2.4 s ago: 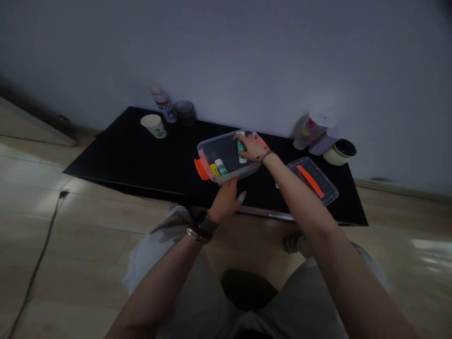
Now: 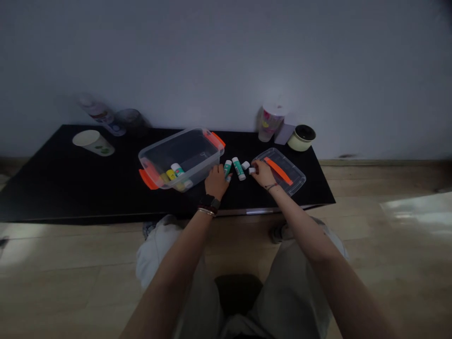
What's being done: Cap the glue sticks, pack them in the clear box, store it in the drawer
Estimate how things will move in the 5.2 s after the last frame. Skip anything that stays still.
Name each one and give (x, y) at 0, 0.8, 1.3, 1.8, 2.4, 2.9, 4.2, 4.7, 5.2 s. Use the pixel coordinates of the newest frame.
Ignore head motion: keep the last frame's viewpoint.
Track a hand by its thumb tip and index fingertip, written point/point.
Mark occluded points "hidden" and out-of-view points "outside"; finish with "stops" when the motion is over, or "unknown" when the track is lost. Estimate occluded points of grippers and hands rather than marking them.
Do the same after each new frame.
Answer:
green and white glue stick: (181, 174) (181, 174) hidden hidden (223, 218) (207, 193) (205, 179) stops
yellow glue stick: (174, 178) (174, 178) (174, 178) (174, 178) (174, 178) (174, 178) hidden (171, 146) (215, 207)
yellow cap: (170, 173) (170, 173) (170, 173) (170, 173) (170, 173) (170, 173) hidden (164, 143) (211, 195)
white cap: (175, 167) (175, 167) hidden hidden (237, 201) (277, 162) (241, 157) stops
left hand: (230, 175)/(224, 166) (195, 199)/(198, 195) (186, 198)/(188, 189) (190, 193)/(184, 178) (227, 217)/(233, 221) (206, 196)/(206, 205) (191, 193)/(191, 186) (185, 196)/(186, 191) (216, 203)/(223, 206)
right hand: (254, 173)/(250, 166) (180, 169)/(180, 164) unknown

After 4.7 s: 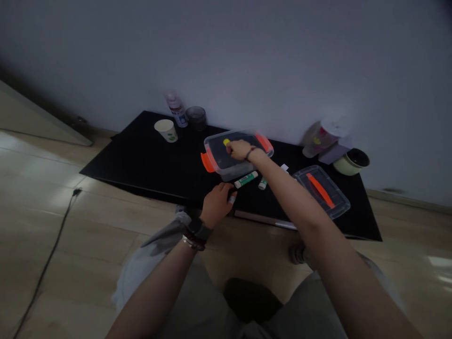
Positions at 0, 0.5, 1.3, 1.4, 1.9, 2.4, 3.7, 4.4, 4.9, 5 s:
yellow glue stick: (229, 146) (257, 211) (259, 248) (265, 218) (245, 197) (268, 187) (272, 164) stops
yellow cap: (227, 142) (259, 199) (387, 193) (335, 189) (274, 183) (273, 195) stops
left hand: (235, 193)/(234, 189) (268, 208)/(266, 211) (273, 246)/(269, 255) (269, 226)/(267, 230) (254, 199)/(249, 194) (267, 216)/(266, 197) (261, 208)/(258, 201) (250, 257)/(251, 256) (284, 298)/(261, 286) (295, 289)/(267, 279)
right hand: (234, 154)/(230, 152) (269, 210)/(269, 208) (354, 178)/(347, 188) (330, 182)/(330, 185) (274, 181)/(272, 174) (267, 195)/(269, 192) (277, 168)/(274, 164) (287, 268)/(286, 264) unknown

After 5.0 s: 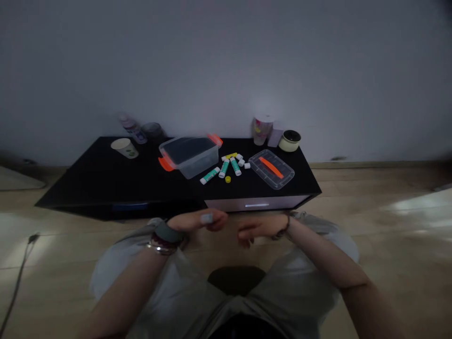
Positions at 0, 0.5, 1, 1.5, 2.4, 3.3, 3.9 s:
green and white glue stick: (235, 167) (235, 167) (235, 167) (235, 167) (234, 166) (219, 181) (224, 186)
white cap: (247, 166) (247, 166) (247, 166) (247, 166) (247, 166) (240, 171) (233, 176)
left hand: (219, 219)/(211, 229) (194, 158)/(199, 181) (201, 167)/(205, 184) (207, 165)/(206, 183) (224, 177)/(219, 182) (226, 176)/(224, 182) (229, 184)/(229, 188)
right hand: (239, 242)/(244, 249) (272, 156)/(265, 177) (266, 168)/(261, 186) (259, 166)/(259, 185) (234, 174)/(241, 173) (247, 169)/(245, 167) (233, 177)/(234, 174)

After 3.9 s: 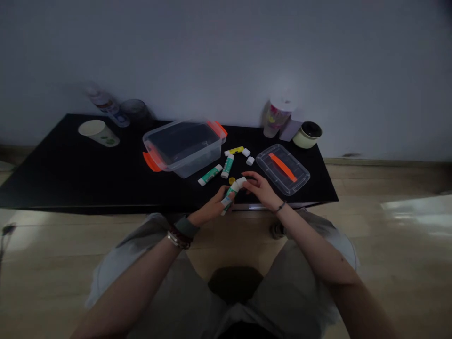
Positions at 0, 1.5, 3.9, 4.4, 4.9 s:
green and white glue stick: (230, 195) (232, 201) (170, 135) hidden hidden
white cap: (242, 182) hidden (172, 117) hidden hidden
left hand: (236, 192)/(234, 194) (235, 203)/(233, 199) (180, 131)/(166, 128) (200, 153)/(184, 146) (181, 159)/(180, 155)
right hand: (243, 184)/(242, 177) (234, 187)/(235, 192) (242, 184)/(241, 190) (236, 189)/(237, 193) (235, 190)/(237, 193)

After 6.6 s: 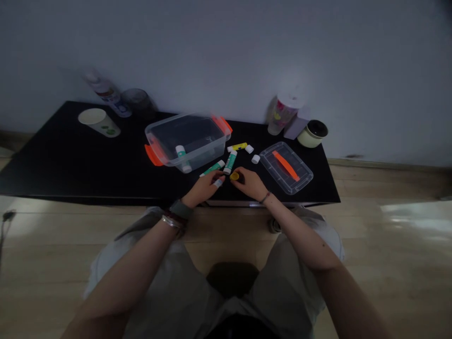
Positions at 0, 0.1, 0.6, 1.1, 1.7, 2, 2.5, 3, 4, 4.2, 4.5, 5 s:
yellow glue stick: (238, 147) (238, 147) (238, 147) (236, 141) (238, 179) (234, 188) (237, 185) (236, 190) (235, 182) (232, 183) (231, 189) (234, 202)
yellow cap: (234, 175) (229, 178) (218, 174) (214, 170) (223, 179) (225, 187) (229, 184) (231, 188) (230, 175) (232, 173) (234, 178) (237, 197)
left hand: (227, 178)/(227, 175) (230, 177)/(231, 177) (219, 165)/(222, 173) (213, 160)/(219, 170) (225, 172)/(223, 179) (230, 181)/(225, 186) (229, 182)/(230, 188) (229, 187)/(228, 196) (230, 178)/(232, 182) (233, 176)/(238, 182) (236, 182)/(239, 187) (241, 200)/(242, 207)
right hand: (231, 182)/(231, 176) (226, 184)/(225, 177) (244, 150)/(241, 144) (240, 141)/(238, 137) (239, 184)/(239, 179) (239, 194)/(234, 186) (239, 192)/(243, 187) (240, 195)/(243, 191) (229, 194)/(231, 190) (227, 197)/(224, 190) (238, 178)/(238, 185) (235, 188)/(235, 192)

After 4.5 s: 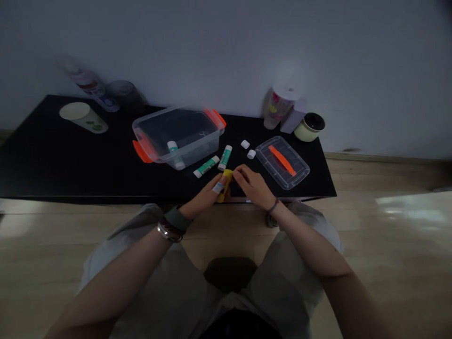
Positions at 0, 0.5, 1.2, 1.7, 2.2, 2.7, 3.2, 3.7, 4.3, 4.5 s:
green and white glue stick: (225, 157) (225, 157) (225, 157) (225, 157) (225, 157) (225, 157) (225, 157) (229, 155) (212, 162) (209, 163)
yellow glue stick: (225, 186) (228, 199) (205, 163) (193, 157) (185, 153) stops
yellow cap: (227, 174) (231, 193) (206, 153) (192, 146) (183, 142) (181, 143) stops
left hand: (229, 177)/(233, 183) (235, 196)/(236, 203) (210, 163)/(209, 158) unknown
right hand: (232, 174)/(232, 180) (230, 184)/(230, 188) (237, 174)/(239, 181) (233, 183)/(239, 187) (238, 187)/(243, 188) (235, 188)/(239, 187) (239, 183)/(242, 181) (250, 167)/(253, 167) (253, 161)/(251, 152) (253, 158)/(250, 153)

